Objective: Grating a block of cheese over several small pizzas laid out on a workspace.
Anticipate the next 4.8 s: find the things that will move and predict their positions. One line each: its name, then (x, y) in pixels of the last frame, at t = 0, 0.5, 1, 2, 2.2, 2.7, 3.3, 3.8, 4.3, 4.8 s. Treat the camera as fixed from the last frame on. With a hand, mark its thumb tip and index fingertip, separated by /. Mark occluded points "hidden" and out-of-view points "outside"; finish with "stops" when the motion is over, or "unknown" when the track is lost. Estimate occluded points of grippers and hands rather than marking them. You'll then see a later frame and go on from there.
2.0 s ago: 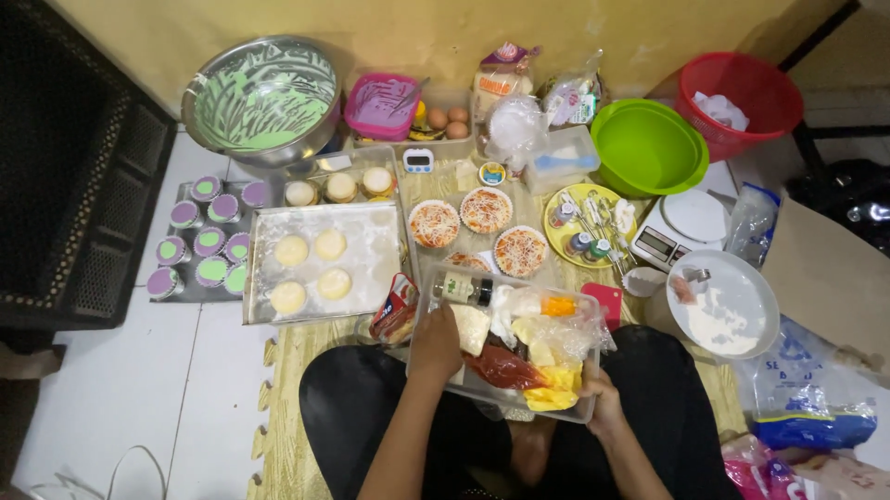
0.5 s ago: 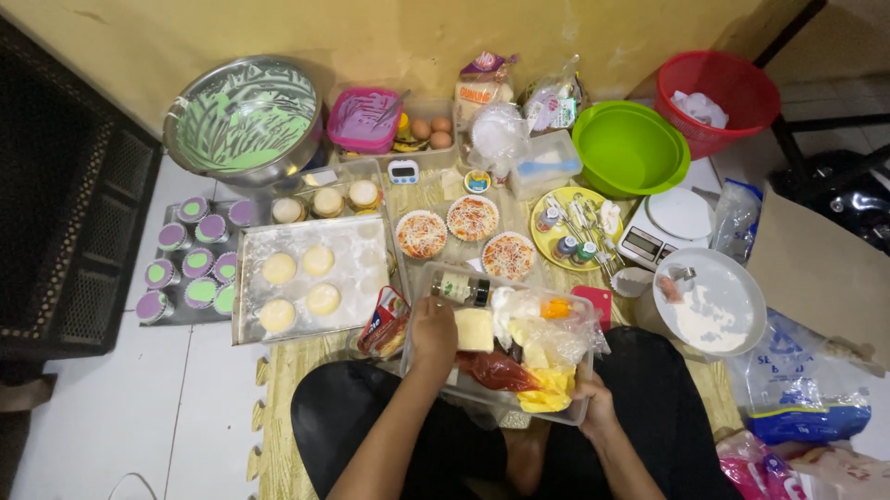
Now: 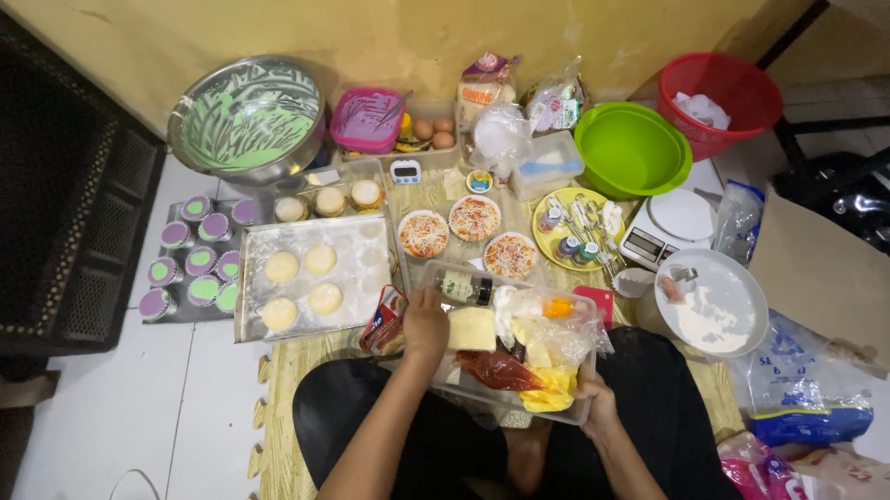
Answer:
clear plastic container of ingredients: (503, 342) (506, 340) (508, 340) (512, 330) (520, 315) (555, 257) (655, 130) (652, 121) (639, 133) (639, 133)
plastic-wrapped cheese slice: hidden hidden hidden (369, 327) (371, 326) (461, 300) (480, 301) (492, 302) (510, 310) (487, 330)
left hand: (429, 322)/(421, 316) (428, 317)/(426, 305) (436, 321)/(438, 305) (337, 357)/(333, 347) (338, 357)/(337, 348) (435, 321)/(433, 310) unknown
right hand: (579, 396)/(565, 354) (579, 397)/(566, 353) (579, 394)/(565, 350) (581, 382)/(561, 350) (587, 380)/(568, 344) (606, 323)/(588, 307) (644, 181)/(644, 180) (649, 181)/(649, 194) (526, 312)/(519, 305) (517, 324)/(511, 319)

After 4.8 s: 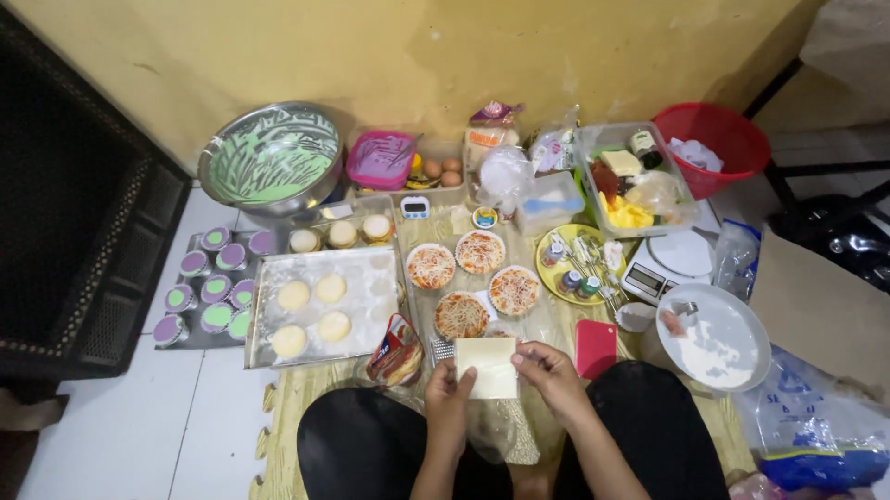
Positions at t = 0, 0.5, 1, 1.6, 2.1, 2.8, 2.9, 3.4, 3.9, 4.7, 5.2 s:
plastic-wrapped cheese slice: (487, 367) (429, 363) (458, 369) (481, 360) (491, 367) (482, 370) (480, 373) (473, 377) (470, 376) (482, 371) (483, 376)
left hand: (471, 375)/(465, 362) (418, 374)/(414, 360) (448, 380)/(443, 363) (470, 373)/(468, 363) (449, 363)/(466, 353) (478, 382)/(453, 350) (480, 382)/(453, 350) (472, 384)/(438, 348) (472, 372)/(451, 350) (482, 382)/(482, 385) (480, 390)/(480, 402)
right hand: (516, 361)/(511, 356) (570, 325)/(533, 336) (574, 346)/(565, 343) (549, 321)/(546, 314) (526, 371)/(512, 362) (513, 378)/(510, 357) (511, 381)/(508, 361) (501, 386)/(500, 370) (497, 387)/(498, 360) (486, 380)/(486, 371) (491, 384)/(488, 379)

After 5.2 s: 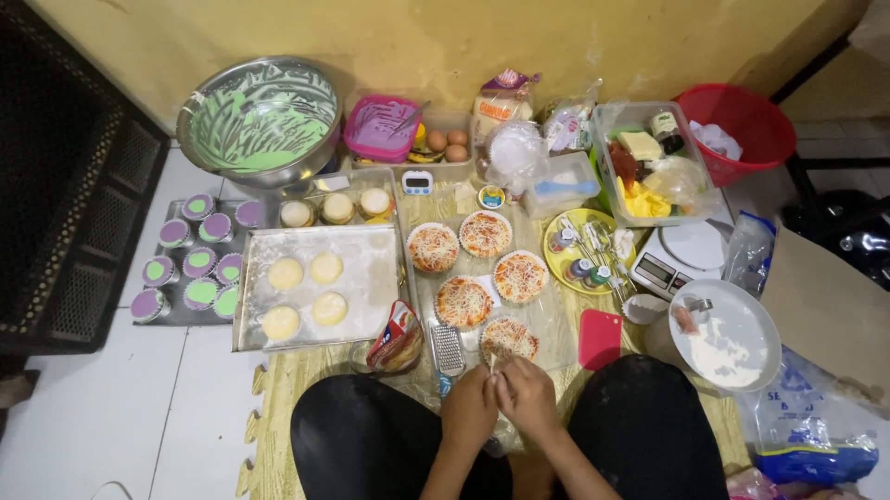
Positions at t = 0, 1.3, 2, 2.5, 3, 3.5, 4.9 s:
plastic-wrapped cheese slice: (492, 364) (506, 369) (486, 356) (488, 354) (483, 351) (497, 335) (478, 340)
left hand: (489, 379)/(489, 391) (489, 362)/(489, 371) (490, 369)/(486, 357) (492, 369)/(488, 346) (488, 372)/(482, 349) (488, 371)/(483, 368) (489, 370)/(483, 371)
right hand: (501, 372)/(497, 368) (521, 345)/(514, 343) (502, 356)/(515, 332) (504, 358)/(505, 353) (500, 362)/(500, 355) (508, 355)/(506, 353) (499, 354)/(496, 355)

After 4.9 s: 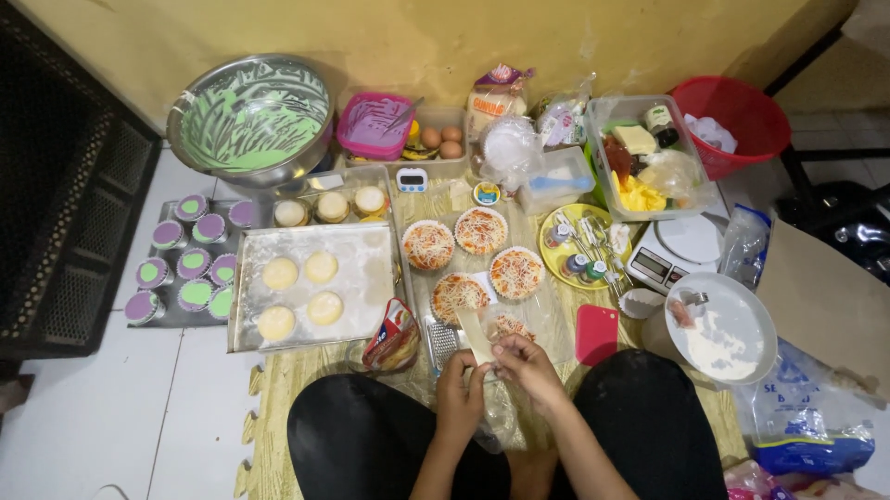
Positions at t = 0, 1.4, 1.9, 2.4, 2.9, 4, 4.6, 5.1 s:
plastic-wrapped cheese slice: (476, 337) (486, 375) (496, 364) (491, 361) (488, 357) (500, 355) (500, 362) (483, 348)
left hand: (486, 367)/(480, 368) (468, 358)/(474, 354) (482, 357)/(473, 347) (492, 356)/(489, 347) (489, 359)/(489, 356) (484, 364)/(482, 355) (477, 356)/(482, 352) (485, 355)/(484, 349)
right hand: (496, 351)/(493, 351) (510, 344)/(503, 345) (520, 340)/(514, 338) (501, 353)/(493, 347) (496, 357)/(489, 352) (520, 341)/(511, 338) (525, 334)/(510, 338) (507, 351)/(499, 341)

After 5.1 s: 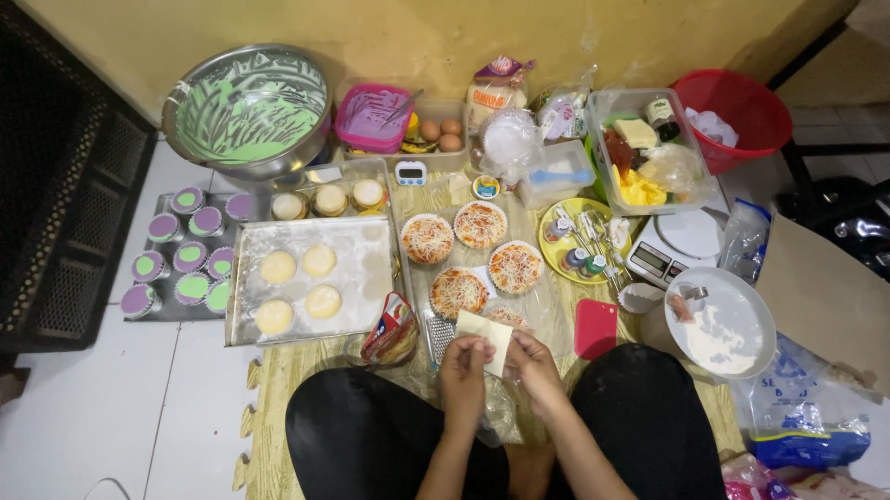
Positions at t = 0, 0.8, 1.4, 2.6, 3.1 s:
left hand: (484, 348)/(483, 343) (496, 344)/(490, 344) (486, 350)/(489, 343) (478, 362)/(471, 338) (472, 364)/(469, 340)
right hand: (507, 344)/(498, 335) (502, 346)/(494, 337) (505, 339)/(496, 334) (514, 329)/(503, 327) (529, 321)/(517, 324)

